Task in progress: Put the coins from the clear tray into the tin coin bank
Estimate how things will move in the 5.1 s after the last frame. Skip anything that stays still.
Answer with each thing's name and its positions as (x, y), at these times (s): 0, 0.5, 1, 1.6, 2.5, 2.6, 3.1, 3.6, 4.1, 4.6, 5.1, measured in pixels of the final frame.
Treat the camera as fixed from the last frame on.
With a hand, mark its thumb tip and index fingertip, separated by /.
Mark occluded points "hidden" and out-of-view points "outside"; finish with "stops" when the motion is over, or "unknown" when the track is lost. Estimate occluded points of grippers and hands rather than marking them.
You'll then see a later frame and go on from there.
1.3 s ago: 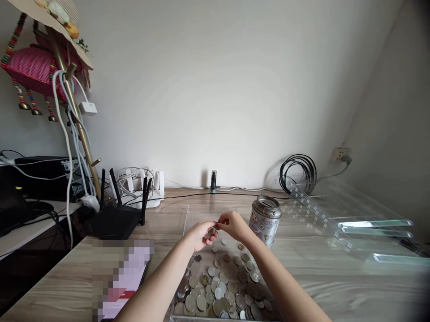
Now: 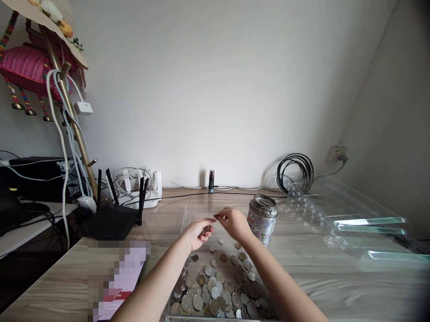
first handful of coins: (204, 233) (200, 229) (205, 232) (210, 235) (204, 234) (204, 233) (194, 226) (197, 227) (203, 233) (202, 230) (202, 229)
small metal coin: (215, 217) (263, 198) hidden hidden hidden hidden hidden hidden hidden hidden hidden
small metal coin: hidden hidden (211, 223) (255, 192) hidden hidden hidden hidden hidden hidden hidden
small metal coin: hidden hidden hidden hidden (213, 224) (214, 223) (244, 195) (264, 195) hidden hidden hidden
small metal coin: hidden hidden hidden hidden hidden hidden hidden hidden (208, 227) (264, 196) (261, 199)
left hand: (211, 221)/(214, 220) (202, 226)/(203, 218) (211, 225)/(215, 220) (212, 232)/(217, 225) (212, 223)/(213, 225) (212, 223)/(213, 225) (198, 217)/(202, 217) (200, 221)/(201, 216) (207, 213)/(215, 223) (206, 215)/(215, 222) (203, 214)/(211, 217)
right hand: (219, 214)/(218, 217) (266, 200)/(264, 197) (215, 219)/(216, 226) (256, 195)/(255, 190) (229, 211)/(226, 207) (218, 221)/(216, 219) (247, 198)/(244, 196) (263, 196)/(261, 193) (209, 229)/(209, 230) (265, 195)/(264, 194) (264, 199)/(263, 198)

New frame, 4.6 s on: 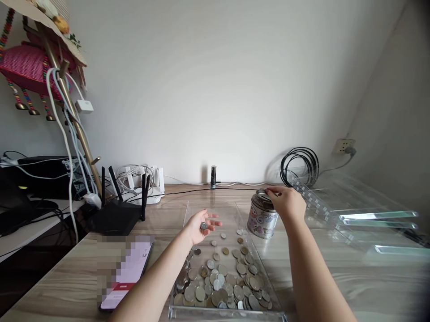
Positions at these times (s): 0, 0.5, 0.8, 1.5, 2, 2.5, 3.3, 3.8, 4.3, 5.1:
small metal coin: hidden hidden hidden (209, 219) (265, 195) hidden hidden hidden hidden hidden
small metal coin: hidden hidden hidden hidden hidden (205, 223) (253, 186) (259, 194) hidden hidden
left hand: (207, 210)/(217, 217) (204, 209)/(213, 213) (202, 207)/(213, 211) (205, 210)/(213, 213) (206, 212)/(213, 214) (195, 201)/(211, 204) (204, 202)/(216, 206) (216, 222)/(218, 222) (220, 280)/(215, 266) (236, 316)/(227, 300)
right hand: (267, 190)/(266, 189) (266, 194)/(266, 193) (262, 191)/(261, 188) (214, 217)/(211, 220) (267, 195)/(267, 195) (210, 221)/(206, 218) (254, 189)/(253, 188) (257, 192)/(256, 191) (227, 281)/(224, 263) (260, 316)/(246, 298)

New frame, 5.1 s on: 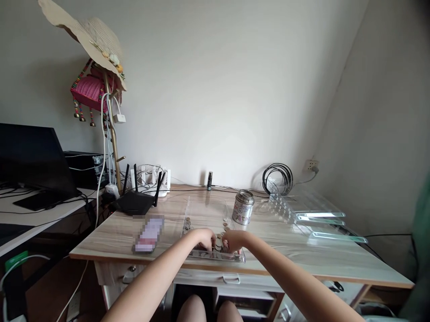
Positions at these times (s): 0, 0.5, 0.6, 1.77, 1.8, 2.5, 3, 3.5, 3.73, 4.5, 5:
second handful of coins: hidden (208, 245) (208, 245) (201, 206) (202, 206) (204, 208) stops
small metal coin: hidden hidden hidden hidden hidden hidden hidden (209, 204) (233, 185) hidden hidden
small metal coin: hidden hidden hidden hidden hidden hidden hidden hidden hidden (208, 202) (239, 187)
left hand: (219, 255)/(214, 249) (213, 259)/(214, 252) (214, 258)/(214, 252) (204, 202)/(204, 204) (204, 203)/(205, 205) (208, 203)/(209, 204) (209, 206)/(210, 207) (208, 205)/(210, 207) (206, 208)/(209, 208) (209, 202)/(211, 201) (206, 207)/(209, 206)
right hand: (232, 257)/(226, 252) (231, 257)/(229, 251) (230, 258)/(228, 253) (236, 186)/(236, 186) (240, 187)/(240, 187) (217, 196)/(216, 197) (212, 204)/(211, 206) (211, 203)/(212, 206) (235, 187)/(233, 187) (212, 200)/(213, 206) (239, 187)/(239, 189)

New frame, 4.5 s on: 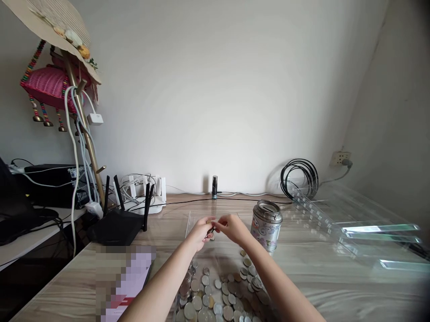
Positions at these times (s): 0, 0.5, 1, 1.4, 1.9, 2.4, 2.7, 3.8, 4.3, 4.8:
small metal coin: (214, 224) (257, 199) hidden hidden hidden hidden hidden hidden hidden hidden
small metal coin: hidden hidden hidden hidden hidden hidden hidden (216, 228) (254, 199) (263, 205)
left hand: (215, 223)/(217, 220) (212, 230)/(216, 229) (216, 222)/(218, 231) (213, 223)/(217, 228) (209, 228)/(211, 224) (215, 221)/(216, 227) (219, 224)/(222, 233) (216, 225)/(216, 229) (214, 232)/(220, 233) (219, 235)/(219, 236)
right hand: (219, 221)/(221, 228) (257, 200)/(256, 201) (236, 208)/(233, 208) (232, 210)/(231, 213) (268, 206)/(269, 207) (219, 220)/(218, 224) (223, 213)/(220, 219) (237, 211)/(234, 209) (254, 201)/(253, 201) (266, 202)/(267, 204)

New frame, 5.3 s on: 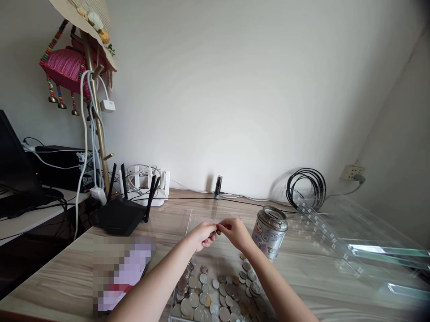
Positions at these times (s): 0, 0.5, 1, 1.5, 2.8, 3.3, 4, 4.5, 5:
small metal coin: (218, 230) (272, 211) hidden hidden hidden hidden hidden hidden hidden
small metal coin: hidden hidden hidden hidden (212, 236) (269, 210) hidden hidden hidden
small metal coin: hidden hidden hidden hidden hidden hidden (217, 232) (272, 210) hidden
left hand: (220, 225)/(220, 233) (213, 236)/(219, 233) (218, 229)/(220, 227) (214, 229)/(218, 227) (213, 216)/(220, 231) (217, 222)/(222, 231) (212, 217)/(222, 229) (212, 216)/(222, 227) (208, 211)/(220, 220)
right hand: (219, 225)/(219, 231) (273, 210)/(273, 210) (249, 209)/(246, 209) (227, 221)/(225, 222) (215, 236)/(216, 236) (272, 210)/(273, 213) (221, 229)/(221, 232) (274, 211)/(273, 211) (243, 215)/(239, 211)

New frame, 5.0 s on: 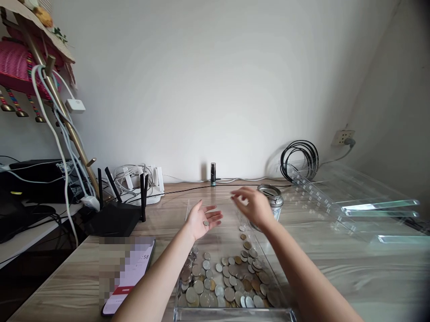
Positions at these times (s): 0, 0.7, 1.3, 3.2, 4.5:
small metal coin: (206, 223) (268, 189) hidden hidden hidden
left hand: (203, 200)/(216, 206) (216, 224)/(214, 223) (219, 232)/(218, 233) (212, 208)/(219, 220) (217, 218)/(218, 222)
right hand: (237, 198)/(233, 195) (266, 186)/(266, 188) (220, 220)/(224, 229) (211, 232)/(210, 232) (248, 191)/(245, 190)

